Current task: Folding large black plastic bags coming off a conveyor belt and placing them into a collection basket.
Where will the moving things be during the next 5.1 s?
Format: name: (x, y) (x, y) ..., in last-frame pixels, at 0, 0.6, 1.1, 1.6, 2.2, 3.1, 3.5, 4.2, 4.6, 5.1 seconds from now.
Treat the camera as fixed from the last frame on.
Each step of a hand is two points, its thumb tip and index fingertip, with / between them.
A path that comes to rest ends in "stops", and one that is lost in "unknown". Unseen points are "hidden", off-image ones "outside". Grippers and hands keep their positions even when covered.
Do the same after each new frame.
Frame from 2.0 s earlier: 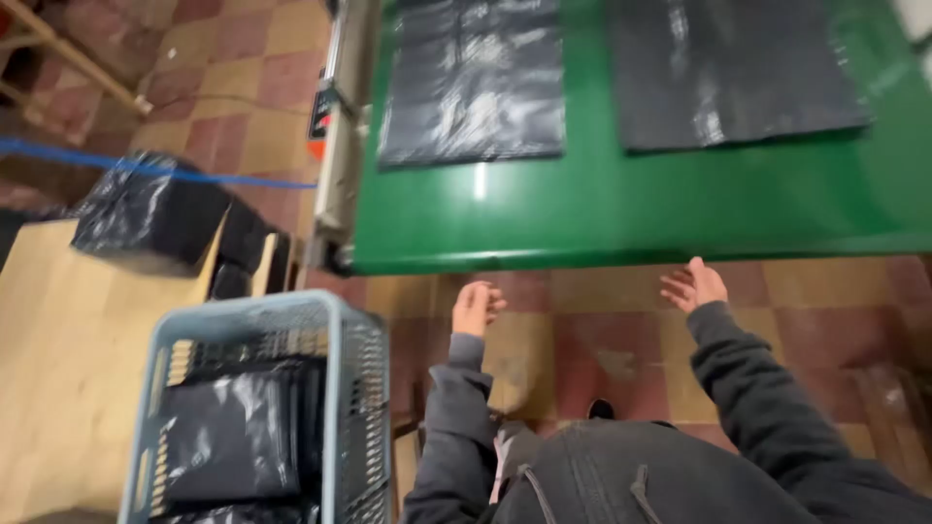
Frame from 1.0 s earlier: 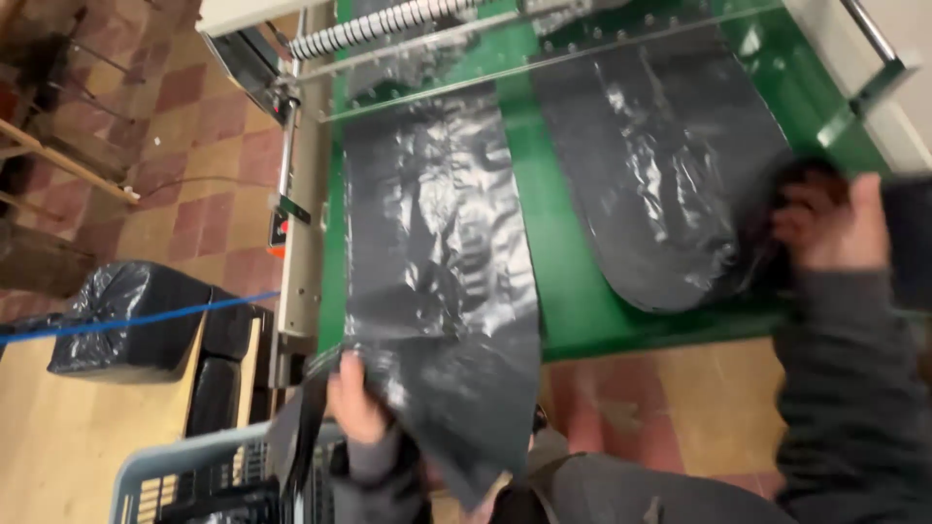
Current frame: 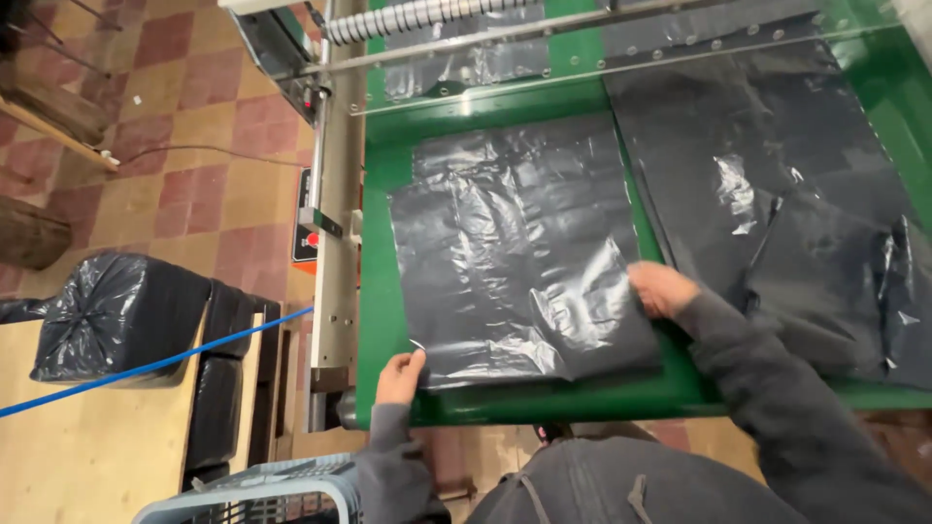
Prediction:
black plastic bag: (521, 255) (510, 245) (517, 233) (523, 281) (555, 322) (560, 345) stops
black plastic bag: (779, 211) (779, 211) (779, 211) (779, 211) (779, 211) (816, 250) (799, 259) (705, 211) (738, 183) (787, 221)
left hand: (426, 354)/(416, 359) (417, 350)/(400, 347) (495, 288)/(482, 265) (355, 273)/(401, 267) (523, 435)/(514, 430) (764, 311)/(721, 299) (733, 324)/(692, 317) (605, 177)/(579, 191) (641, 280)/(617, 279) (722, 328)/(690, 296)
right hand: (634, 275)/(629, 275) (593, 200)/(611, 185) (563, 161)/(562, 143) (622, 302)/(616, 293) (549, 422)/(530, 391) outside outside (777, 132)/(781, 132) (865, 249)/(865, 239) outside

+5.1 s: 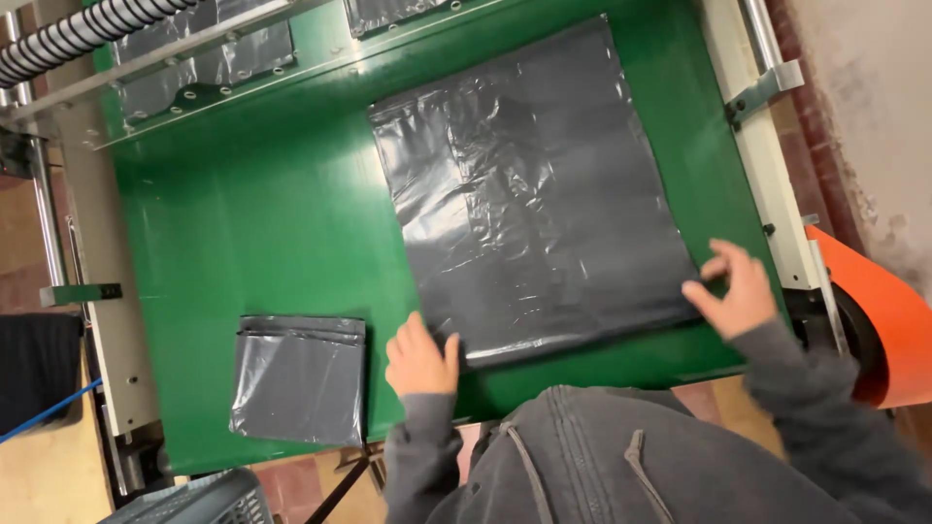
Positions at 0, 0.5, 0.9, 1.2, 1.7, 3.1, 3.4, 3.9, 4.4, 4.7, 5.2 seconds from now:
black plastic bag: (527, 196) (516, 197) (556, 239) (558, 282) (576, 286) (394, 415) (374, 454) (381, 460) outside outside outside
left hand: (461, 335)/(422, 310) (562, 222)/(546, 181) (407, 193)/(473, 193) (397, 248)/(428, 243) (529, 408)/(518, 398) (293, 458)/(280, 450) (313, 450)/(283, 450) (356, 405)/(321, 397) outside outside outside
right hand: (688, 283)/(712, 239) (550, 67)/(578, 48) (615, 166)/(624, 131) (672, 316)/(667, 306) (544, 404)/(524, 354) (480, 414)/(483, 386) (422, 500)/(417, 470) outside/(396, 496) outside outside (394, 515)/(401, 517)

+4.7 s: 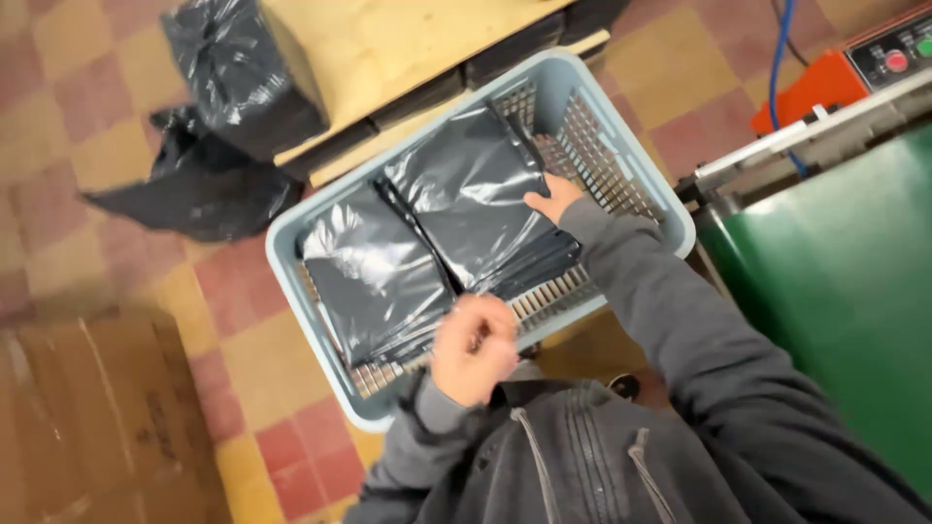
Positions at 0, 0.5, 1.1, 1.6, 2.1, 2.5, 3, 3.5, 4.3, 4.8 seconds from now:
black plastic bag: (473, 196) (453, 186) stops
left hand: (511, 333)/(515, 326) (691, 384)/(685, 396) (774, 334)/(764, 337) (677, 425)/(690, 411) outside outside (890, 217)/(857, 219) outside outside outside
right hand: (525, 200)/(533, 185) (783, 464)/(767, 463) outside outside outside outside outside outside outside outside

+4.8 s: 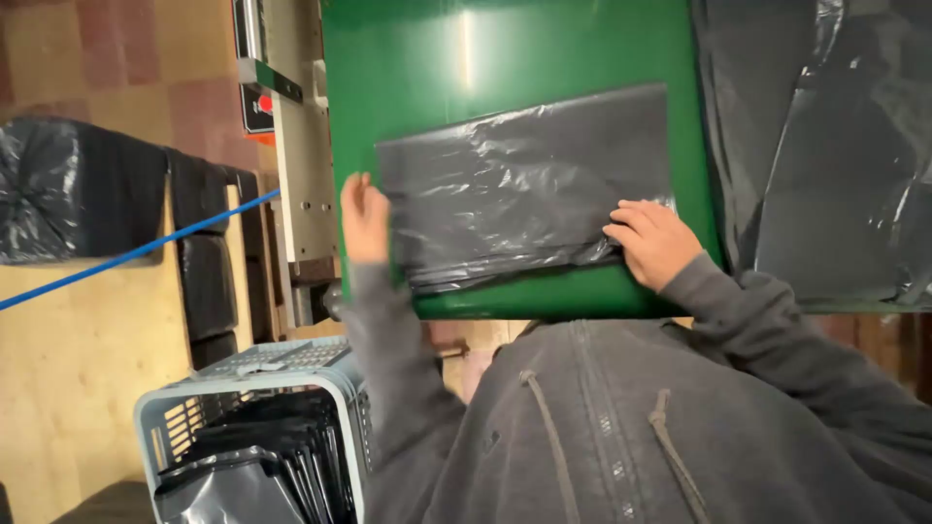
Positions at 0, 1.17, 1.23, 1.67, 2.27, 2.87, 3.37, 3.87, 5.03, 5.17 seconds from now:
black plastic bag: (524, 189) (552, 245) (543, 241) stops
black plastic bag: (823, 153) (823, 153) (823, 153) (832, 152) (786, 62) (791, 58) (810, 55) (839, 121) (890, 180) (886, 180)
left hand: (386, 197)/(370, 178) (633, 253)/(610, 239) (727, 257)/(704, 248) (722, 271)/(720, 264) (687, 51)/(667, 54) (688, 212)/(653, 195) (877, 76)/(865, 11) (724, 35)/(710, 29) (795, 134)/(795, 179) (823, 166)/(776, 177)
right hand: (626, 244)/(610, 225) outside outside outside outside (931, 190)/outside outside (923, 59)/(919, 28) outside/(923, 222) outside/(921, 222)

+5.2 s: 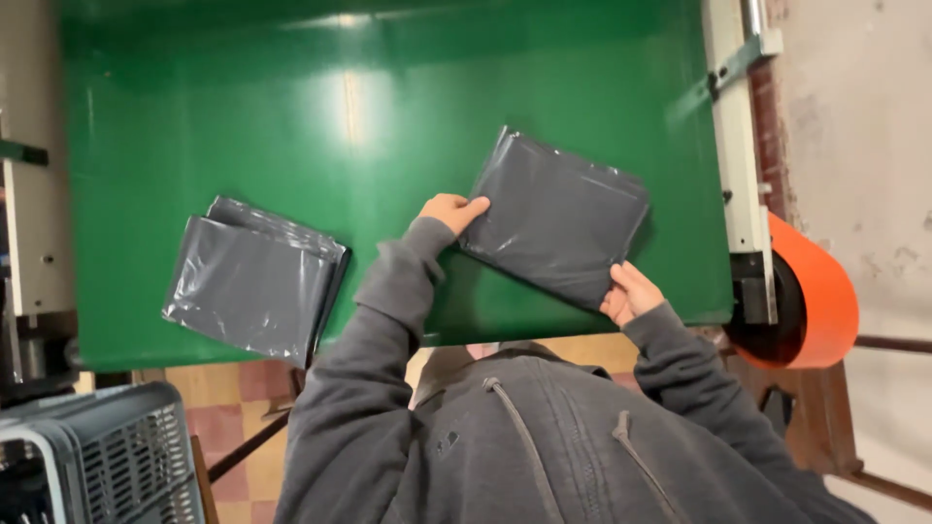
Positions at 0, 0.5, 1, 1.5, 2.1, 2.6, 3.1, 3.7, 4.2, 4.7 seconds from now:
black plastic bag: (556, 218) (556, 259) (348, 294) (350, 286) (154, 424) outside outside outside stops
black plastic bag: hidden hidden hidden hidden hidden hidden hidden (125, 258) (173, 337) (134, 345)
black plastic bag: hidden hidden hidden hidden hidden hidden hidden (482, 200) (544, 269) (497, 212)
left hand: (491, 206)/(474, 216) (483, 289)/(473, 278) (260, 293)/(250, 286) (273, 267)/(249, 256) (38, 495)/(3, 486) outside outside (207, 441)/(223, 432) (179, 493)/(198, 472) outside
right hand: (612, 265)/(606, 255) (620, 273)/(626, 243) (408, 316)/(412, 295) (401, 330)/(410, 290) (199, 380)/(175, 361) outside/(52, 498) outside/(18, 511) (489, 376)/(490, 369) (551, 427)/(563, 412) (558, 263)/(558, 223)

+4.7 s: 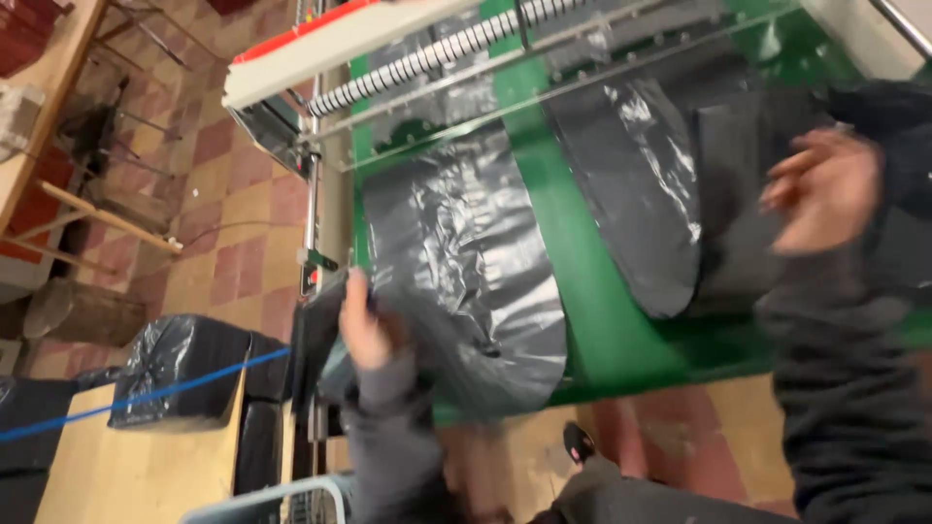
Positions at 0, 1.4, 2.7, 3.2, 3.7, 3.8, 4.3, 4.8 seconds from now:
black plastic bag: (451, 284) (483, 259) (492, 297) (486, 331) (464, 319) (461, 315) (453, 321) (453, 321)
black plastic bag: (699, 189) (699, 189) (699, 189) (699, 189) (699, 189) (699, 189) (734, 181) (731, 210)
left hand: (353, 280)/(381, 265) (391, 296)/(384, 304) (413, 342)/(386, 318) (458, 373)/(465, 380) (423, 321)/(407, 324) (449, 309)/(425, 295) (644, 264)/(621, 245) (639, 241)/(631, 243)
right hand: (818, 160)/(797, 146) (531, 206)/(557, 189) (557, 319)/(534, 294) (500, 389)/(486, 385) (590, 319)/(584, 321) (724, 298)/(730, 295) (877, 266)/(913, 231) (862, 225)/(870, 212)

